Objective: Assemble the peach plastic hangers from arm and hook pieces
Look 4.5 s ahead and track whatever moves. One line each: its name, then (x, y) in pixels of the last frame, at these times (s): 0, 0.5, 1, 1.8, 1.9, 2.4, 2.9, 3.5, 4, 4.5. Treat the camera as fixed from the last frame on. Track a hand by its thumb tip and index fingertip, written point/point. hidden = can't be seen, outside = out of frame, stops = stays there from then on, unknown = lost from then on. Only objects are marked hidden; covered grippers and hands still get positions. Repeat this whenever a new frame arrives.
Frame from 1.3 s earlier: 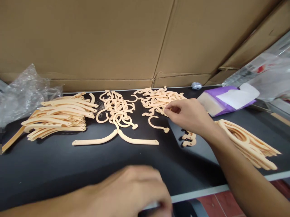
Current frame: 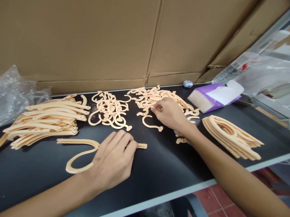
peach folding hanger with hook: (100, 147) (98, 142) (90, 147) (93, 142) (94, 143) (92, 146) (92, 147) (92, 148) (93, 147) (80, 102)
peach notched hanger end piece: (159, 107) (163, 101) (141, 126) (142, 123) (142, 126) (150, 133) (149, 133) (145, 136) (152, 121) (153, 113)
left hand: (129, 147)/(133, 150) (130, 142)/(133, 142) (130, 141)/(128, 143) (130, 143)/(128, 148) (131, 143)/(129, 147) (128, 144)/(130, 146) (127, 144)/(131, 146) (126, 145)/(130, 147) (126, 143)/(136, 136) (124, 127)/(124, 119)
right hand: (153, 108)/(155, 113) (159, 103)/(162, 102) (146, 129)/(147, 126) (143, 122)/(143, 127) (140, 126)/(143, 130) (143, 137)/(151, 140) (144, 137)/(152, 141) (141, 137)/(153, 140) (145, 124)/(151, 128) (142, 115)/(146, 120)

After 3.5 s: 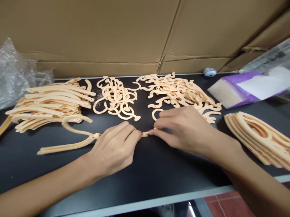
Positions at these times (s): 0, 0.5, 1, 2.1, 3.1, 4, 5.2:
peach folding hanger with hook: (96, 137) (96, 137) (78, 82) (138, 85) (97, 140) (95, 140) (91, 140)
peach notched hanger end piece: (155, 130) (168, 113) (171, 103) hidden outside (4, 145) outside
peach notched hanger end piece: hidden hidden hidden hidden hidden (159, 103) (155, 131)
left hand: (133, 137)/(137, 140) (134, 136)/(146, 129) (134, 118)/(133, 108) (118, 104)/(120, 109) (126, 134)/(139, 131) (136, 138)/(135, 144) (136, 135)/(132, 140)
right hand: (151, 130)/(164, 135) (158, 116)/(165, 120) (157, 105)/(161, 110) (157, 102)/(155, 102) (162, 119)/(165, 117) (158, 103)/(154, 100) (148, 134)/(154, 138)

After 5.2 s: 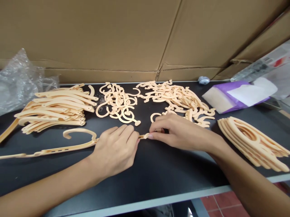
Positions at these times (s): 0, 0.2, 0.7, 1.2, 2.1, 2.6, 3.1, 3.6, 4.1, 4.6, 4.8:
peach folding hanger with hook: (95, 142) (96, 141) (96, 142) (96, 142) (99, 94) (93, 93) (86, 88) (115, 99) (126, 99) (118, 159) (117, 163)
peach notched hanger end piece: (16, 156) (17, 155) (17, 155) (16, 165) (17, 133) outside outside outside (33, 121) (31, 164) (54, 156)
peach notched hanger end piece: (154, 134) (154, 133) (154, 133) (152, 136) (171, 106) (166, 105) (163, 90) (153, 121) (159, 117) (153, 151) (153, 152)
left hand: (136, 138)/(132, 142) (137, 138)/(133, 142) (135, 139)/(134, 143) (135, 139)/(134, 143) (141, 147)/(146, 144) (122, 103)/(121, 101) (119, 100)/(114, 97) (136, 118)/(132, 117) (100, 127)/(103, 122) (50, 180)/(42, 165) (57, 173)/(48, 152)
right hand: (148, 136)/(153, 140) (147, 135)/(153, 140) (148, 135)/(153, 141) (148, 136)/(155, 140) (161, 108)/(160, 112) (162, 106)/(159, 104) (156, 107)/(157, 90) (145, 124)/(136, 116) (151, 121)/(147, 119) (150, 160)/(144, 163) (151, 160)/(142, 160)

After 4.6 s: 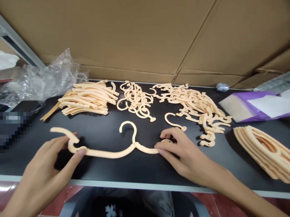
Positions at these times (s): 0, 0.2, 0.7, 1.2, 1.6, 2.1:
peach folding hanger with hook: (134, 145) (132, 149) (134, 141) (137, 143) (138, 160) (157, 154)
peach notched hanger end piece: (68, 136) (85, 134) (104, 153) (123, 140) (138, 130) hidden
peach notched hanger end piece: (166, 143) (166, 144) (166, 144) (168, 143) (162, 143) (165, 157)
left hand: (81, 151)/(74, 140) (88, 146)/(80, 130) (101, 175)/(105, 151) (101, 163)/(120, 155) (120, 147)/(134, 142) (150, 164)/(159, 141)
right hand: (163, 150)/(156, 152) (163, 150)/(155, 150) (162, 146)/(157, 143) (164, 149)/(155, 149) (160, 155)/(151, 149) (158, 165)/(153, 139)

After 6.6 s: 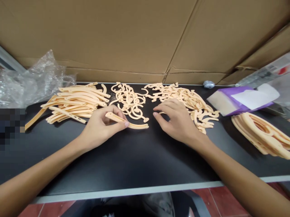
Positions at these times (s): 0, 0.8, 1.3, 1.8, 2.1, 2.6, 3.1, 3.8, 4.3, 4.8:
peach curved hanger arm: (127, 123) (130, 132) (129, 129) (127, 135) (127, 132) (122, 131) stops
peach hanger hook: (137, 113) (140, 110) (155, 97) (159, 105) (154, 110) (153, 118) (148, 123) (145, 124) (144, 123) (141, 126)
left hand: (130, 123)/(123, 123) (124, 132)/(123, 134) (125, 133)/(134, 129) (129, 138)/(133, 134) (133, 137)/(138, 136) (131, 137)/(134, 139) (128, 137)/(134, 139) (130, 137)/(134, 140) stops
right hand: (156, 113)/(152, 114) (148, 120)/(148, 121) (155, 112)/(153, 110) (151, 115)/(152, 117) (149, 121)/(148, 116) (146, 128)/(149, 127) (141, 136)/(142, 132) (142, 135)/(142, 133) (143, 134)/(143, 135) (141, 137)/(141, 138)

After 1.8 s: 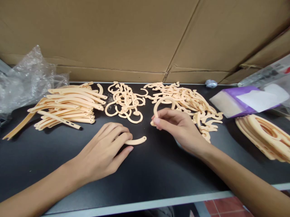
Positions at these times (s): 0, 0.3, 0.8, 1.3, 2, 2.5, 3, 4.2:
peach curved hanger arm: (126, 141) (126, 138) (121, 137) (119, 140) (120, 139) (119, 138) (118, 138) (117, 138)
peach hanger hook: (161, 108) (155, 114) (154, 122) (149, 129) (145, 129) (144, 128) (141, 131) (141, 136)
left hand: (128, 145)/(132, 140) (132, 144)/(138, 142) (130, 144)/(133, 146) (127, 145)/(133, 146) (129, 144)/(133, 147) (132, 144)/(134, 146) (132, 145)/(133, 148) (131, 144)/(136, 145)
right hand: (152, 121)/(153, 122) (150, 126)/(149, 121) (147, 135)/(150, 134) (142, 144)/(142, 139) (143, 142)/(142, 140) (143, 141)/(143, 142) (141, 144)/(141, 146) (143, 141)/(142, 146)

